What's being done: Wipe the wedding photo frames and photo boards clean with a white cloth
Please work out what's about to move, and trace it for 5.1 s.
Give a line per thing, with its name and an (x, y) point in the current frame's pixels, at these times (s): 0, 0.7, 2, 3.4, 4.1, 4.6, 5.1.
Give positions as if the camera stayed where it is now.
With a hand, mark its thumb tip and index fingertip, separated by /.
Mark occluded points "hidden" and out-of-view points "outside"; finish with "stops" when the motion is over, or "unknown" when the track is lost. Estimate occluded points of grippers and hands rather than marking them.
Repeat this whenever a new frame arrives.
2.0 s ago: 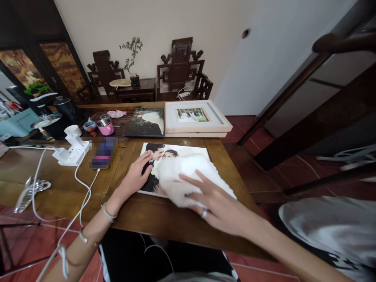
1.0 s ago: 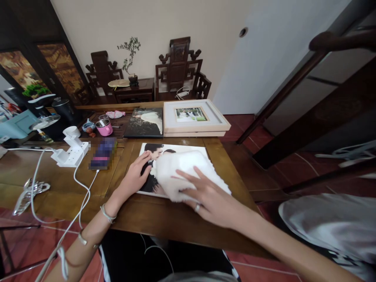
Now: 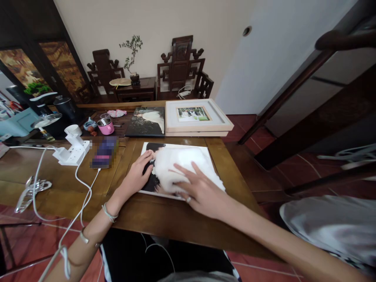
white fluffy cloth: (186, 172) (189, 178) (184, 193) (184, 158) (185, 149) (209, 189) (204, 151)
right hand: (185, 191)/(171, 189) (185, 201)/(173, 200) (182, 221)/(172, 221) (179, 169)/(173, 171) (178, 152)/(173, 153) (205, 214)/(199, 216) (196, 163)/(190, 160)

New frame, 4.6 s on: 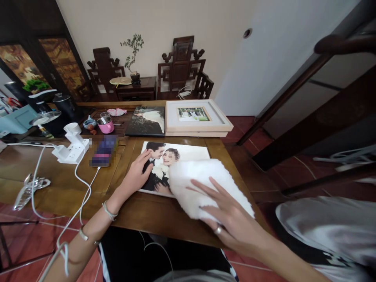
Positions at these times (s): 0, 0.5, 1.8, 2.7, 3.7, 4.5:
white fluffy cloth: (209, 188) (204, 151) (203, 149) (197, 150) (189, 162) (186, 187)
right hand: (204, 213)/(198, 215) (196, 162)/(190, 160) (192, 159)/(188, 156) (187, 160)/(183, 157) (185, 181)/(175, 179) (184, 213)/(172, 213)

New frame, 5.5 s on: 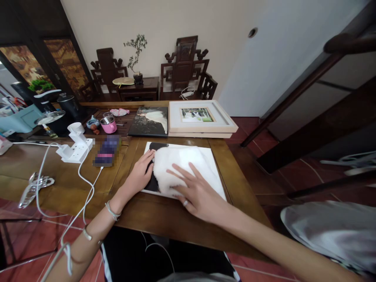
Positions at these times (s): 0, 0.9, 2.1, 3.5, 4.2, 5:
white fluffy cloth: (183, 170) (183, 150) (172, 159) (201, 148) (207, 175) (206, 191)
left hand: (154, 163)/(159, 153) (154, 164)/(158, 153) (147, 156)/(149, 145) (154, 164)/(159, 157) stops
right hand: (180, 193)/(170, 191) (175, 163)/(169, 160) (163, 178)/(156, 173) (193, 154)/(188, 154) (204, 193)/(199, 195) (201, 215)/(192, 215)

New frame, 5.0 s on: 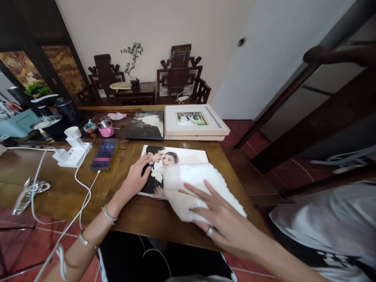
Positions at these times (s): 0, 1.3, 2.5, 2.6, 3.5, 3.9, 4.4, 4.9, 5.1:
white fluffy cloth: (201, 192) (188, 149) (187, 171) (190, 187) (182, 174) (188, 162) (172, 181) (180, 152) (162, 147)
right hand: (196, 216)/(188, 217) (179, 159)/(172, 156) (178, 190)/(168, 187) (181, 210)/(170, 208) (175, 197)/(164, 193) (180, 178)/(172, 175) (169, 208)/(156, 207) (170, 159)/(165, 161) (152, 148)/(150, 153)

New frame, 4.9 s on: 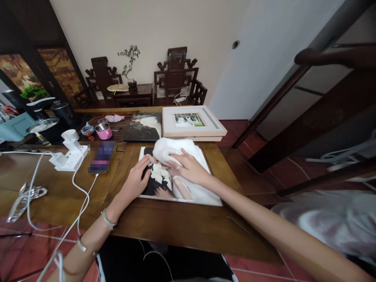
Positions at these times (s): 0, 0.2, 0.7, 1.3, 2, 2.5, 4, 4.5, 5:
white fluffy cloth: (179, 154) (160, 149) (198, 153) (196, 164) (204, 197) (195, 152) (184, 179) (182, 158) (181, 175)
right hand: (168, 162)/(164, 163) (151, 151)/(148, 156) (190, 159)/(186, 162) (190, 178)/(183, 177) (201, 224)/(194, 225) (187, 159)/(182, 157) (183, 203)/(173, 201) (173, 172)/(166, 169) (176, 195)/(166, 193)

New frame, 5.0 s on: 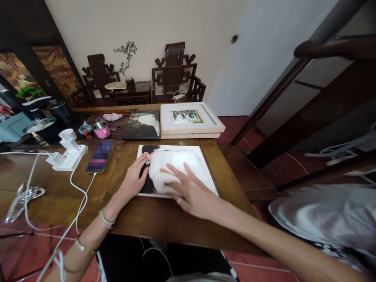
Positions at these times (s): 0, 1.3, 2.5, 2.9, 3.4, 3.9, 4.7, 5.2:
white fluffy cloth: (178, 172) (182, 150) (157, 146) (200, 150) (194, 183) (168, 172) (180, 156) (278, 163)
white wedding portrait photo board: (173, 171) (173, 171) (173, 171) (173, 171) (173, 171) (173, 171) (164, 153) (218, 133)
left hand: (148, 168)/(152, 157) (146, 165)/(149, 154) (148, 169)/(151, 159) (148, 169)/(152, 160) (138, 160)/(139, 152) (117, 155)/(120, 152) (125, 156)/(127, 152) (162, 161)/(167, 164)
right hand: (173, 193)/(163, 191) (168, 164)/(161, 158) (144, 149)/(141, 152) (190, 160)/(184, 157) (187, 205)/(179, 204) (157, 204)/(145, 190) (174, 179)/(177, 187) (239, 144)/(253, 136)

